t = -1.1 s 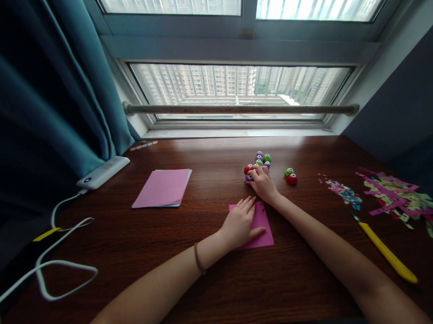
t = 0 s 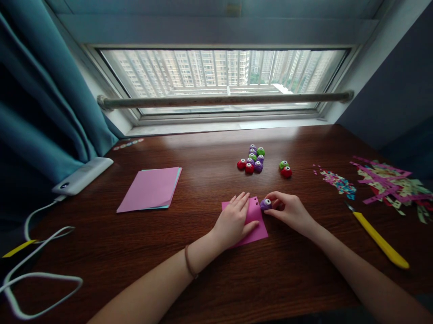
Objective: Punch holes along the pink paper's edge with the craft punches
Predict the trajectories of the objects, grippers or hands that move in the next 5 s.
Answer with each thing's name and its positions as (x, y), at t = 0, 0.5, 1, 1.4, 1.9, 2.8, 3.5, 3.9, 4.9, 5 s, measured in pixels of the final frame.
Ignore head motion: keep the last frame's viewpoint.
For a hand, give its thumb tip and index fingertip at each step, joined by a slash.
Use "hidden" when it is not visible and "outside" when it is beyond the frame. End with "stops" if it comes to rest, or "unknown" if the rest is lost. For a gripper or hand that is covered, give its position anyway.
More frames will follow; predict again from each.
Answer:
purple craft punch: (266, 204) (266, 204) (266, 206) (265, 206) (261, 211) (259, 211) hidden hidden hidden hidden
left hand: (257, 224)/(252, 198) (258, 224)/(253, 198) (259, 224)/(253, 198) (258, 223)/(253, 198) (258, 224)/(252, 198) (259, 225)/(253, 197) (257, 221)/(266, 207) stops
right hand: (266, 211)/(265, 203) (267, 211)/(266, 203) (267, 213)/(265, 204) (266, 213)/(264, 204) (264, 216)/(262, 211) (262, 209)/(262, 196) (261, 206)/(261, 192) stops

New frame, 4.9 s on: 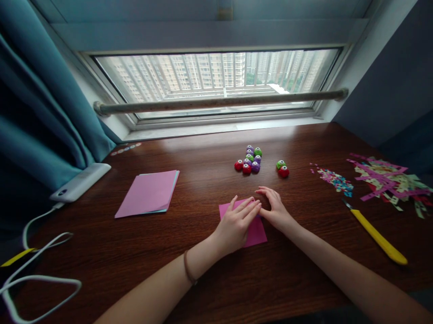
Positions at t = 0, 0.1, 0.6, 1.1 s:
left hand: (248, 223)/(263, 207) (247, 222)/(263, 207) (243, 208)/(250, 195) (234, 197)/(237, 197)
right hand: (258, 206)/(256, 194) (257, 206)/(256, 195) (260, 199)/(260, 190) (260, 198)/(264, 204)

